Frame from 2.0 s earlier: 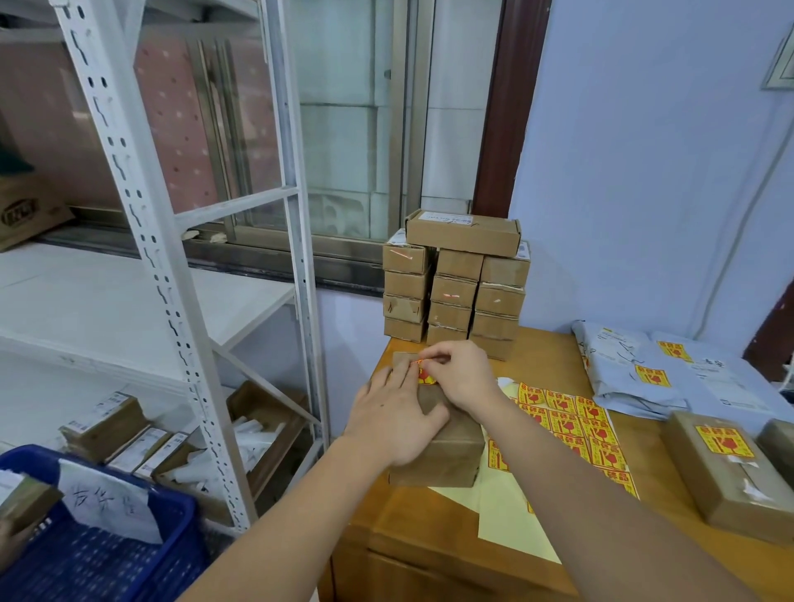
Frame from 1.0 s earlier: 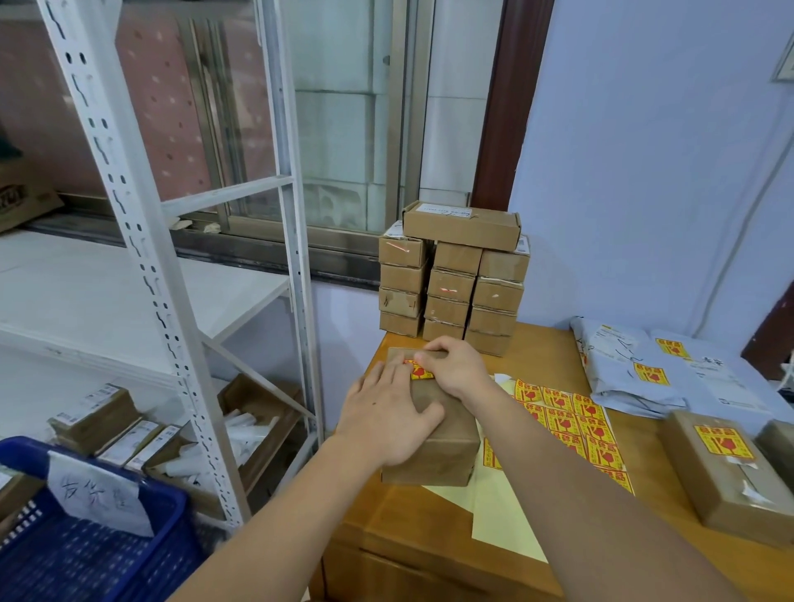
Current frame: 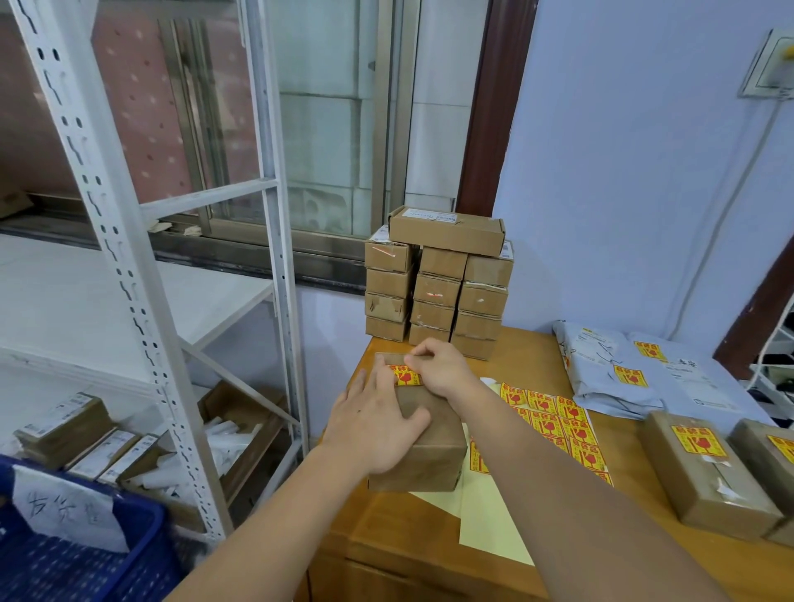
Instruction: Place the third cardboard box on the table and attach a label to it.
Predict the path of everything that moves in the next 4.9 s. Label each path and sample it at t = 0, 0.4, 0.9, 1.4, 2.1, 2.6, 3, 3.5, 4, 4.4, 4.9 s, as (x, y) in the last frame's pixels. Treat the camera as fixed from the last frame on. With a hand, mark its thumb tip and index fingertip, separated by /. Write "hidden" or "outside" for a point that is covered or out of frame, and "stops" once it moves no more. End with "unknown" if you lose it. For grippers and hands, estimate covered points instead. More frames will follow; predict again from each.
left hand: (426, 402)/(393, 353) (426, 406)/(378, 341) (426, 402)/(402, 354) (423, 401)/(397, 353) (427, 402)/(397, 353) (427, 403)/(400, 353) (429, 405)/(382, 363) (429, 405)/(382, 361) (430, 406)/(385, 365) (431, 406)/(394, 352) (429, 397)/(394, 357)
right hand: (404, 355)/(407, 358) (380, 367)/(409, 358) (396, 361)/(409, 353) (402, 369)/(408, 356) (404, 372)/(410, 355) (410, 356)/(411, 357) (384, 364)/(415, 362) (390, 355)/(416, 362) (384, 370)/(414, 361) (405, 358)/(414, 360) (416, 387)/(432, 356)

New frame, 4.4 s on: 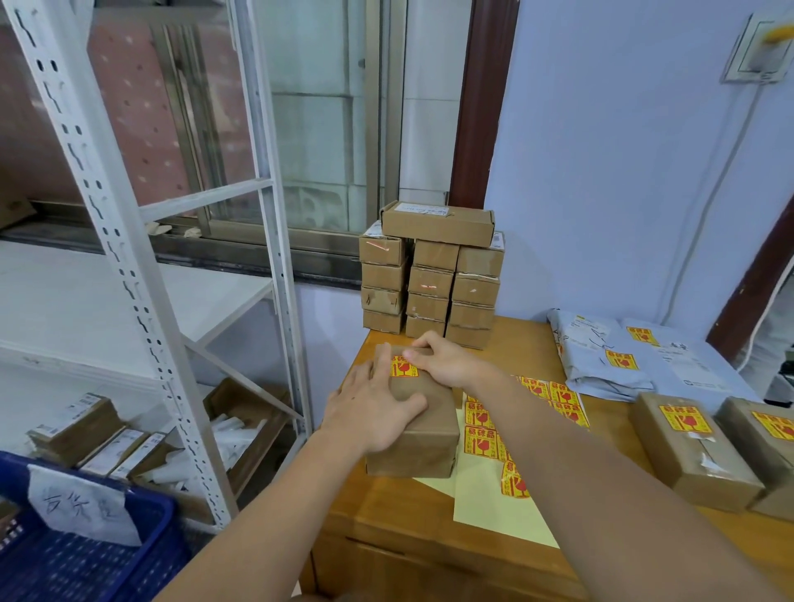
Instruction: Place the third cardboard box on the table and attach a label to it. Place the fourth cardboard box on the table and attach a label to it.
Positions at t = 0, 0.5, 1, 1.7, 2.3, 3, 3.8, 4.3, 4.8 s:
taped brown cardboard box: (414, 418) (411, 416) (412, 416) (518, 366) (734, 310) (695, 330) (686, 327) stops
yellow and red fragile sticker: (403, 366) (403, 367) (403, 367) (505, 318) (716, 265) (684, 298) (679, 297) stops
left hand: (424, 392)/(388, 342) (423, 383)/(389, 347) (391, 364)/(377, 364) (512, 359)/(490, 315) (724, 301)/(707, 271) (710, 318)/(691, 311) (617, 315)/(600, 276) (414, 235)/(400, 210) (412, 209)/(396, 194)
right hand: (400, 347)/(409, 350) (410, 374)/(426, 345) (416, 382)/(439, 350) (523, 356)/(545, 310) (749, 313)/(767, 273) (709, 318)/(727, 311) (668, 290)/(669, 254) (462, 226)/(475, 208) (444, 210)/(474, 208)

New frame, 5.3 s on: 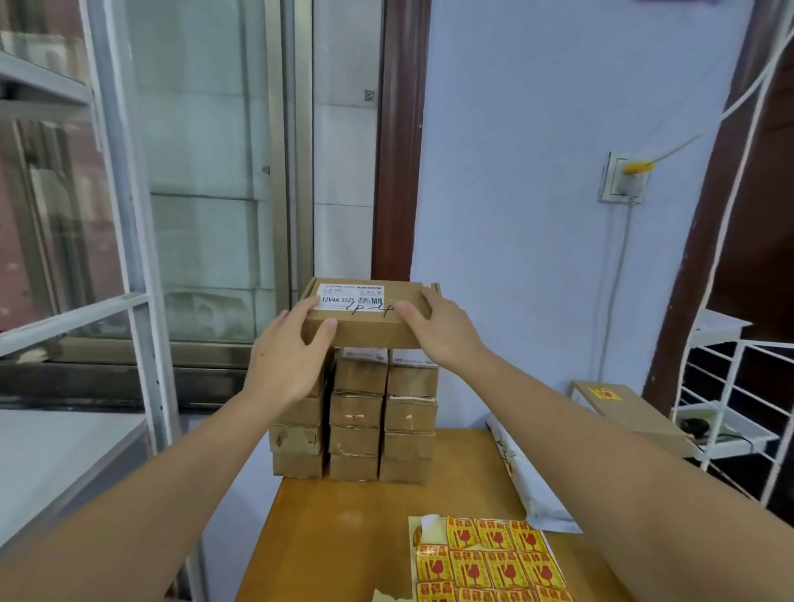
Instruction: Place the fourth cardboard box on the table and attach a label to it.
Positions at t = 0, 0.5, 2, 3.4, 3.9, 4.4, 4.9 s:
flat cardboard box with barcode label: (370, 312) (461, 304) outside outside outside stops
left hand: (330, 315)/(317, 293) (420, 295)/(407, 249) outside/(226, 600) outside outside outside outside
right hand: (400, 299)/(422, 284) (537, 318)/(564, 272) outside/(416, 595) outside outside outside outside

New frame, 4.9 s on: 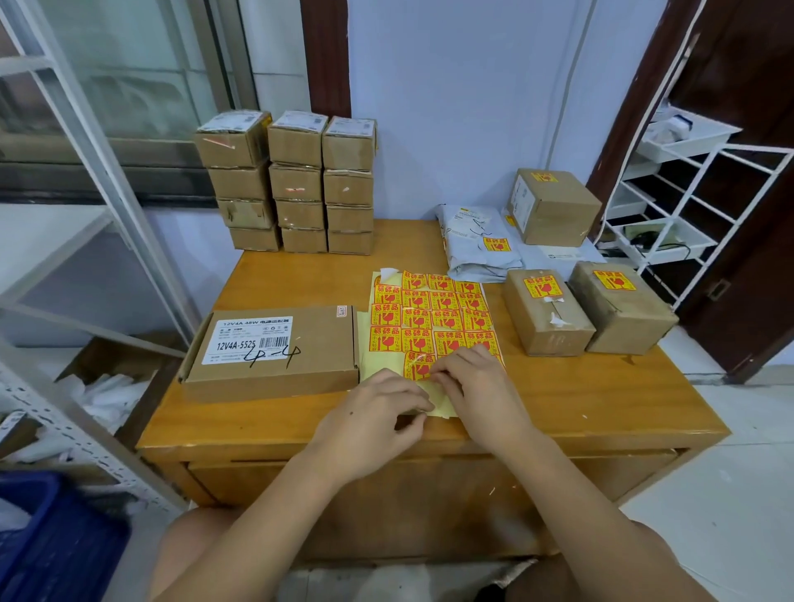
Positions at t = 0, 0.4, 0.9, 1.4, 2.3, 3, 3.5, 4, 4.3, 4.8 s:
yellow and red fragile sticker: (419, 366) (418, 367) (417, 365) (416, 364) (425, 349) (443, 337) (418, 337) (420, 338) (404, 334) (360, 311)
left hand: (425, 413)/(434, 405) (423, 414)/(436, 403) (423, 412)/(437, 401) (422, 412)/(435, 402) (422, 412)/(436, 398) (421, 407)/(436, 397) (394, 336)/(404, 318) (398, 348)/(409, 335) (381, 341)/(390, 325) (317, 324)/(325, 301)
right hand: (438, 372)/(432, 375) (431, 380)/(426, 372) (425, 374)/(423, 375) (427, 366)/(427, 371) (438, 345)/(436, 352) (446, 334)/(445, 332) (455, 363)/(438, 347) (440, 361)/(436, 344) (422, 326)/(405, 319) (367, 310)/(355, 302)

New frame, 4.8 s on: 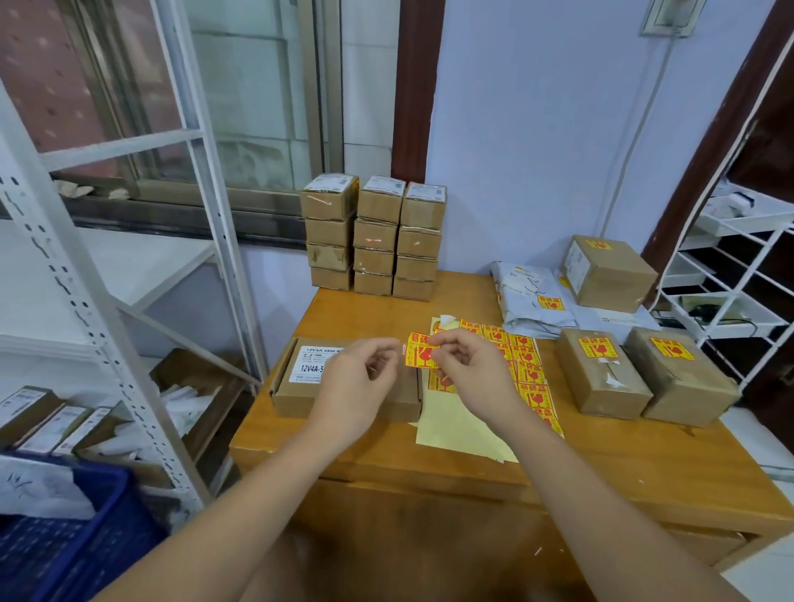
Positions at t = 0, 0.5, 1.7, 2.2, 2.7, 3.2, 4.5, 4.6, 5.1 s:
yellow and red fragile sticker: (422, 351) (391, 348) (385, 356) (386, 356) (385, 360) stops
left hand: (393, 357)/(401, 338) (388, 354)/(374, 324) (383, 360)/(373, 329) (379, 360)/(383, 339) (380, 361)/(380, 343) (379, 361)/(380, 343) (380, 359)/(372, 343) (380, 359)/(371, 342) (401, 367)/(372, 336)
right hand: (435, 350)/(427, 342) (403, 344)/(394, 339) (381, 351)/(390, 346) (375, 351)/(386, 349) (399, 359)/(397, 360) (379, 344)/(396, 340) (369, 345)/(398, 347) stops

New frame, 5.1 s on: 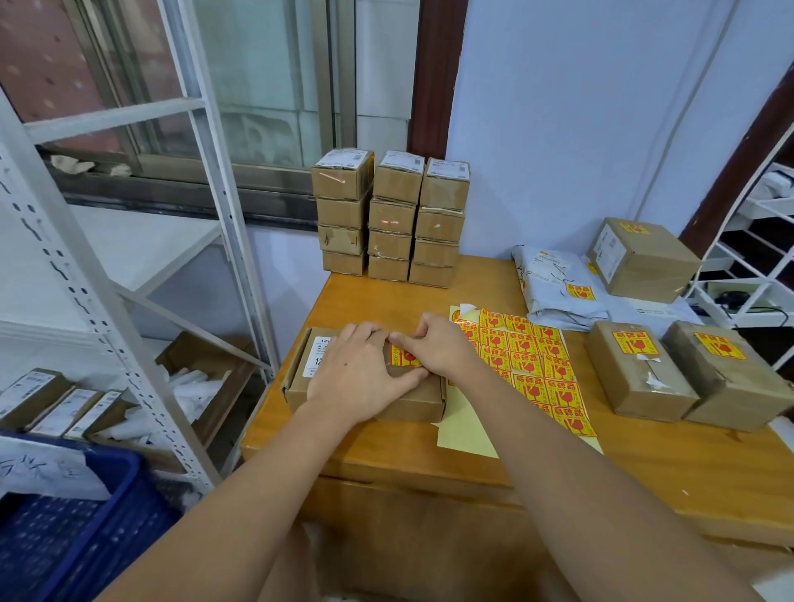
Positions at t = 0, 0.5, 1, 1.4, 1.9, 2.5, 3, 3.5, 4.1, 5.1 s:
left hand: (424, 363)/(391, 328) (428, 366)/(390, 335) (428, 364)/(407, 333) (400, 354)/(405, 336) (399, 352)/(404, 337) (398, 353)/(403, 336) (398, 352)/(402, 335) (398, 349)/(401, 335) (397, 353)/(394, 338) (381, 342)/(383, 325)
right hand: (389, 333)/(419, 341) (387, 360)/(414, 340) (403, 346)/(412, 342) (413, 362)/(415, 336) (414, 348)/(415, 337) (411, 334)/(417, 342) (408, 334)/(420, 345) (409, 355)/(416, 338) (407, 330)/(421, 351) (391, 364)/(416, 343)

